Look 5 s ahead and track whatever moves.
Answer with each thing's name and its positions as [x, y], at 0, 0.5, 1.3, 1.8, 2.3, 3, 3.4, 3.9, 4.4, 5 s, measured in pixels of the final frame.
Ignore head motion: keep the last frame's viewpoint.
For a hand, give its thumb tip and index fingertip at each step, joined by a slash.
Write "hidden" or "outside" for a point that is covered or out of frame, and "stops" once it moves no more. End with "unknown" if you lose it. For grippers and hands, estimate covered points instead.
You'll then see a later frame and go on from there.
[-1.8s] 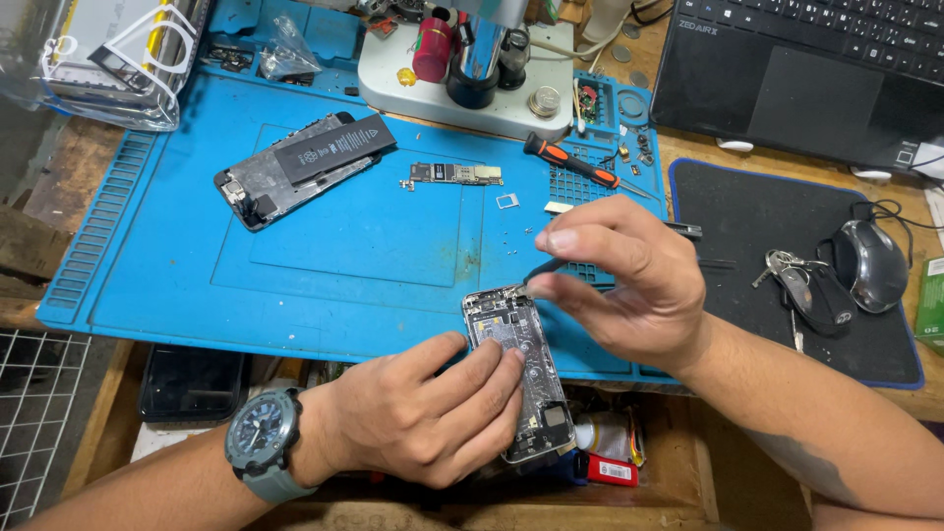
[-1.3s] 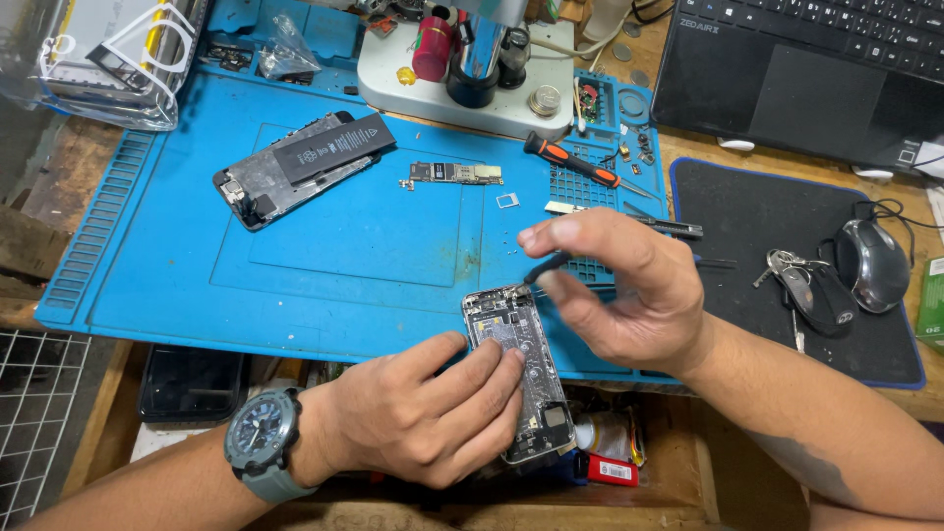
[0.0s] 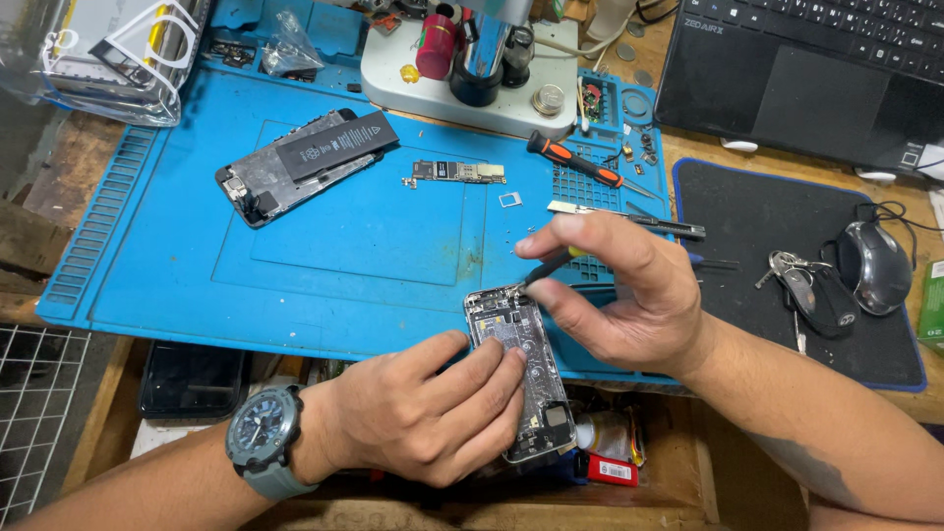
black screwdriver with yellow cap: [550, 265] [550, 265] [550, 263] [551, 262] [551, 261] [554, 266] [545, 277] [549, 269] [604, 214] [607, 186]
right hand: [539, 288]/[560, 227] [542, 289]/[559, 230] [542, 287]/[556, 230] [544, 282]/[561, 226] [543, 285]/[558, 231] [541, 290]/[559, 232] [539, 291]/[556, 238] [537, 294]/[556, 222] [582, 243]/[614, 162] [596, 199]/[611, 168]

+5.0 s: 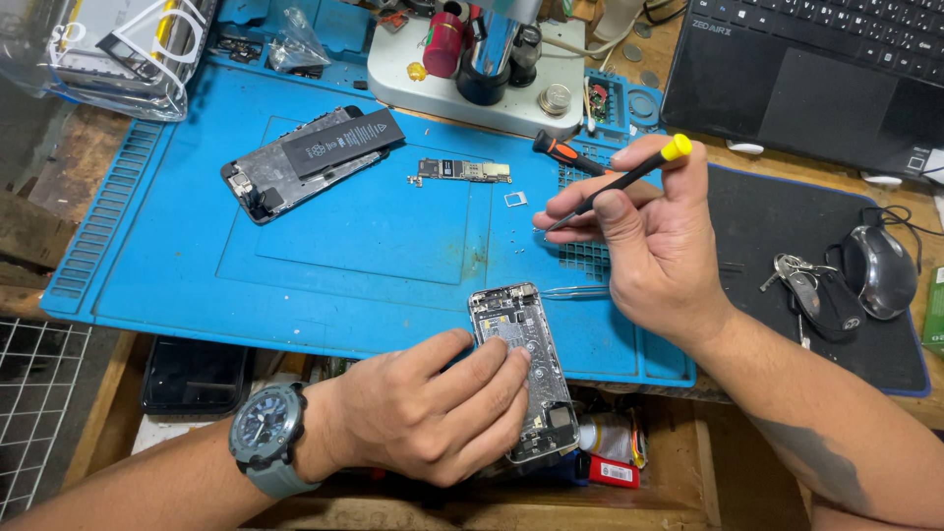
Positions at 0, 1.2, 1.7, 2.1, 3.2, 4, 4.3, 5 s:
black screwdriver with yellow cap: [617, 184] [624, 188] [604, 223] stops
curved metal tweezers: [586, 291] [586, 291] [586, 291] [596, 283] [579, 284] [571, 285] [571, 284] [594, 238]
tiny metal bracket: hidden hidden hidden hidden hidden hidden [517, 298] [528, 247]
right hand: [605, 198]/[621, 166] [620, 197]/[626, 178] [611, 235]/[612, 215] [607, 303]/[607, 277] [589, 301]/[587, 279] [587, 302]/[582, 281] [592, 303]/[583, 284] [608, 255]/[610, 235]

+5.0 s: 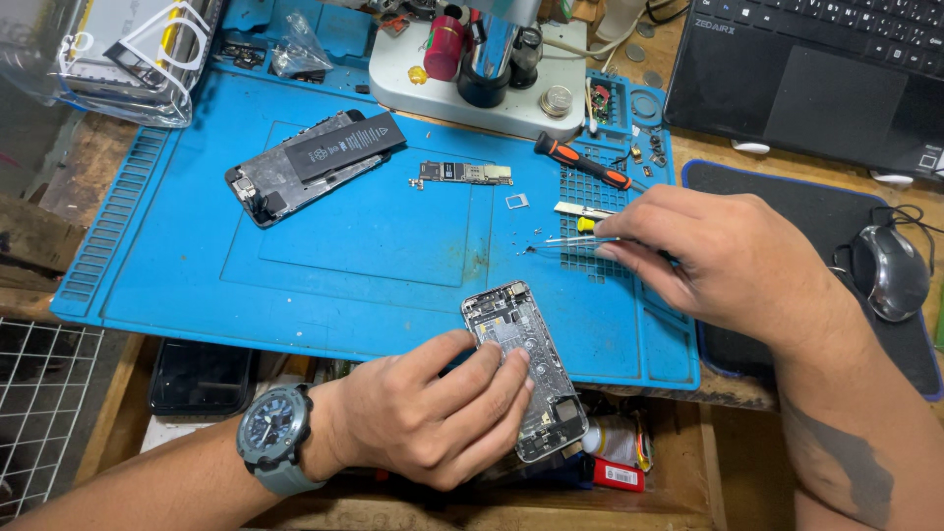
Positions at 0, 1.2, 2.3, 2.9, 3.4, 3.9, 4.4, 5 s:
curved metal tweezers: [593, 240] [589, 267] [573, 278] [570, 290] [549, 290] [548, 293] [549, 292] [596, 184]
right hand: [610, 258]/[612, 237] [599, 279]/[626, 263] [585, 282]/[591, 273] [578, 306]/[589, 282] [569, 306]/[573, 281] [563, 309]/[568, 285] [559, 306]/[564, 285] [606, 199]/[622, 183]

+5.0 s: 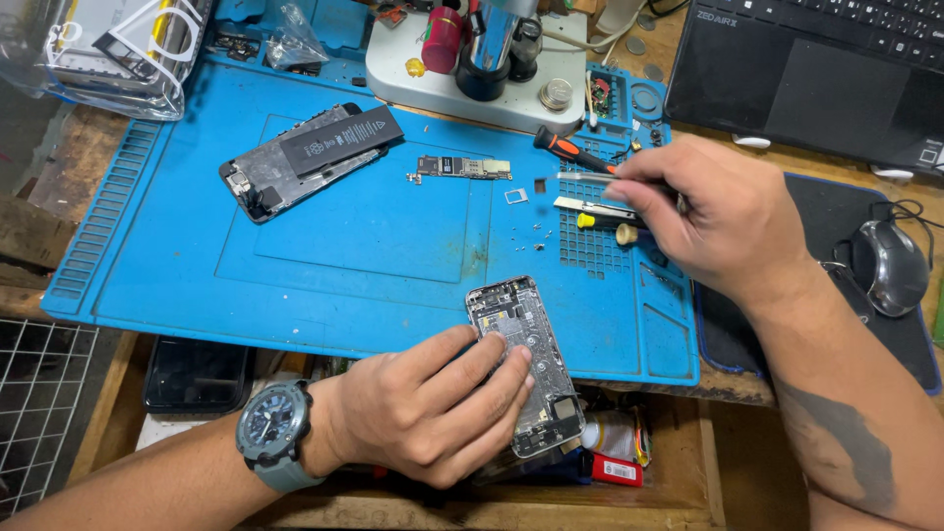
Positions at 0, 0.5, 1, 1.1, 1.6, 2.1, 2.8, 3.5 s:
opened phone chassis: [525, 366] [525, 367] [525, 365] [526, 365] [526, 365] [526, 365] [472, 333] [468, 299]
curved metal tweezers: [599, 178] [592, 181] [603, 193] [605, 195] [613, 209] [622, 214] [606, 230] [619, 273]
left hand: [510, 398]/[516, 371] [512, 396]/[517, 372] [508, 398]/[516, 371] [507, 398]/[516, 371] [516, 477]/[537, 436] [491, 504]/[488, 487] [402, 391]/[422, 359] [444, 350]/[449, 258]
right hand: [607, 193]/[623, 177] [592, 197]/[613, 182] [598, 206]/[617, 180] [599, 210]/[615, 182] [605, 215]/[626, 176] [608, 227]/[633, 186] [622, 238]/[622, 218] [621, 281]/[633, 255]

